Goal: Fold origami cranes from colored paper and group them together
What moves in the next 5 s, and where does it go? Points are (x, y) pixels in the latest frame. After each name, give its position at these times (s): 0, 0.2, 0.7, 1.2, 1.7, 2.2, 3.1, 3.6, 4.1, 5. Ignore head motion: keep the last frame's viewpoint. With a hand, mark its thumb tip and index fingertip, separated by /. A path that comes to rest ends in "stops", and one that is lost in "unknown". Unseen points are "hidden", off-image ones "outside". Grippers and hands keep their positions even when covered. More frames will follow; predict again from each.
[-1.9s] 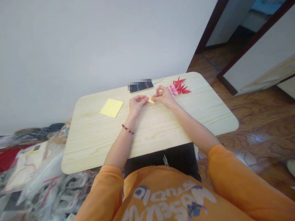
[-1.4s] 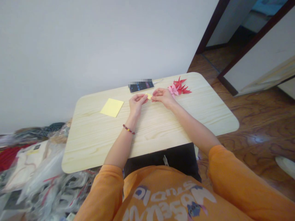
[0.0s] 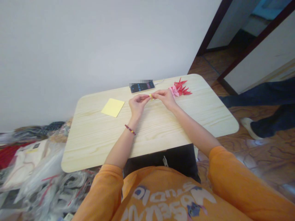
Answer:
left hand: (151, 97)/(149, 96) (152, 97)/(150, 97) (153, 98)/(149, 94) (151, 96)/(149, 96) (146, 94)/(145, 94) (148, 95)/(146, 93) (153, 99)/(150, 90) (152, 98)/(151, 92) (153, 100)/(152, 93) (150, 98)/(148, 95)
right hand: (151, 94)/(151, 96) (151, 95)/(152, 96) (150, 97)/(152, 96) (151, 97)/(154, 93) (149, 101)/(148, 98) (150, 98)/(150, 96) (151, 96)/(152, 97) (154, 96)/(156, 96) (155, 95)/(158, 95) (152, 96)/(155, 93)

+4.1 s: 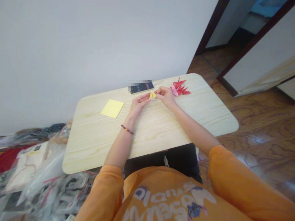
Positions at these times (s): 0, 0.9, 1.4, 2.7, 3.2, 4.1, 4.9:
yellow origami crane: (153, 96) (151, 98) (150, 98) (149, 97) (147, 98) (148, 103) (148, 101)
left hand: (152, 100)/(151, 94) (149, 98)/(147, 96) (149, 97)/(147, 96) (146, 98)/(144, 94) (146, 98)/(143, 94) (151, 101)/(149, 104) (151, 99)/(149, 99)
right hand: (154, 95)/(158, 95) (152, 97)/(154, 93) (149, 97)/(152, 98) (154, 93)/(153, 90) (151, 98)/(150, 98) (152, 99)/(151, 101) (152, 97)/(151, 98)

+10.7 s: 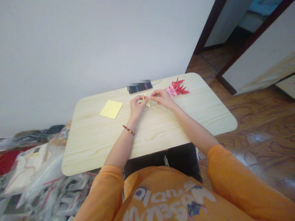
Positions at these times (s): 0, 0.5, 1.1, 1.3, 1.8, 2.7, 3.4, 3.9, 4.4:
yellow origami crane: (147, 101) (163, 85) (161, 89) stops
yellow paper sheet: (111, 109) (111, 109) (111, 109) (111, 109) (112, 107) (129, 96) (145, 97) (145, 99) (146, 102)
left hand: (148, 98)/(147, 99) (142, 95)/(140, 92) (136, 97)/(137, 95) (125, 103)/(123, 98) (120, 109)/(117, 108) (124, 92)/(122, 92) (142, 104)/(140, 96) (142, 101)/(140, 100) (144, 101)/(142, 101)
right hand: (149, 98)/(151, 99) (167, 83)/(167, 84) (157, 89)/(156, 90) (144, 100)/(143, 101) (135, 107)/(133, 107) (140, 101)/(139, 85) (149, 96)/(149, 94) (148, 97)/(151, 90) (147, 99)/(148, 97)

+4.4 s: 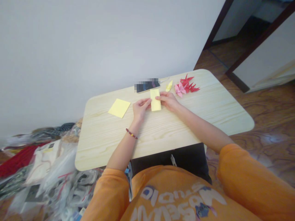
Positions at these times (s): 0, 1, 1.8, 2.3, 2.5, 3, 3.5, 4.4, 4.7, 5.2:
yellow paper sheet: (155, 100) (154, 102) (153, 104) (153, 104) (154, 105) (152, 105) (152, 104) (152, 104) (152, 104) (149, 100)
left hand: (152, 100)/(150, 100) (152, 102)/(149, 101) (150, 99)/(148, 99) (150, 99)/(148, 99) (150, 99)/(148, 99) (149, 98)/(146, 99) (148, 98)/(145, 98) (148, 97)/(146, 98) (147, 97)/(145, 98) (143, 96)/(141, 98)
right hand: (155, 98)/(156, 95) (154, 101)/(155, 97) (153, 104)/(155, 100) (153, 103)/(155, 100) (153, 104)/(155, 100) (153, 102)/(155, 100) (153, 106)/(154, 102) (153, 107)/(155, 103) (153, 105)/(155, 102) (151, 100)/(157, 106)

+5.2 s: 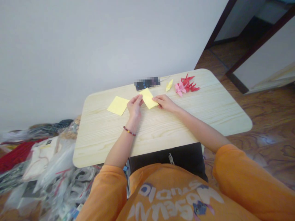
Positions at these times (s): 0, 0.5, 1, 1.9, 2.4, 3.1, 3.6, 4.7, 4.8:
yellow paper sheet: (148, 98) (146, 98) (154, 102) (152, 101) (148, 96) (153, 101) stops
left hand: (143, 94)/(141, 96) (140, 94)/(139, 96) (149, 97)/(147, 98) (147, 96)/(145, 97) (145, 96)/(144, 96) (150, 97)/(148, 95) (151, 97)/(149, 97) stops
right hand: (150, 99)/(157, 105) (150, 100)/(157, 107) (151, 95)/(156, 100) (152, 94)/(158, 103) (152, 101)/(151, 100) (153, 98)/(156, 95) stops

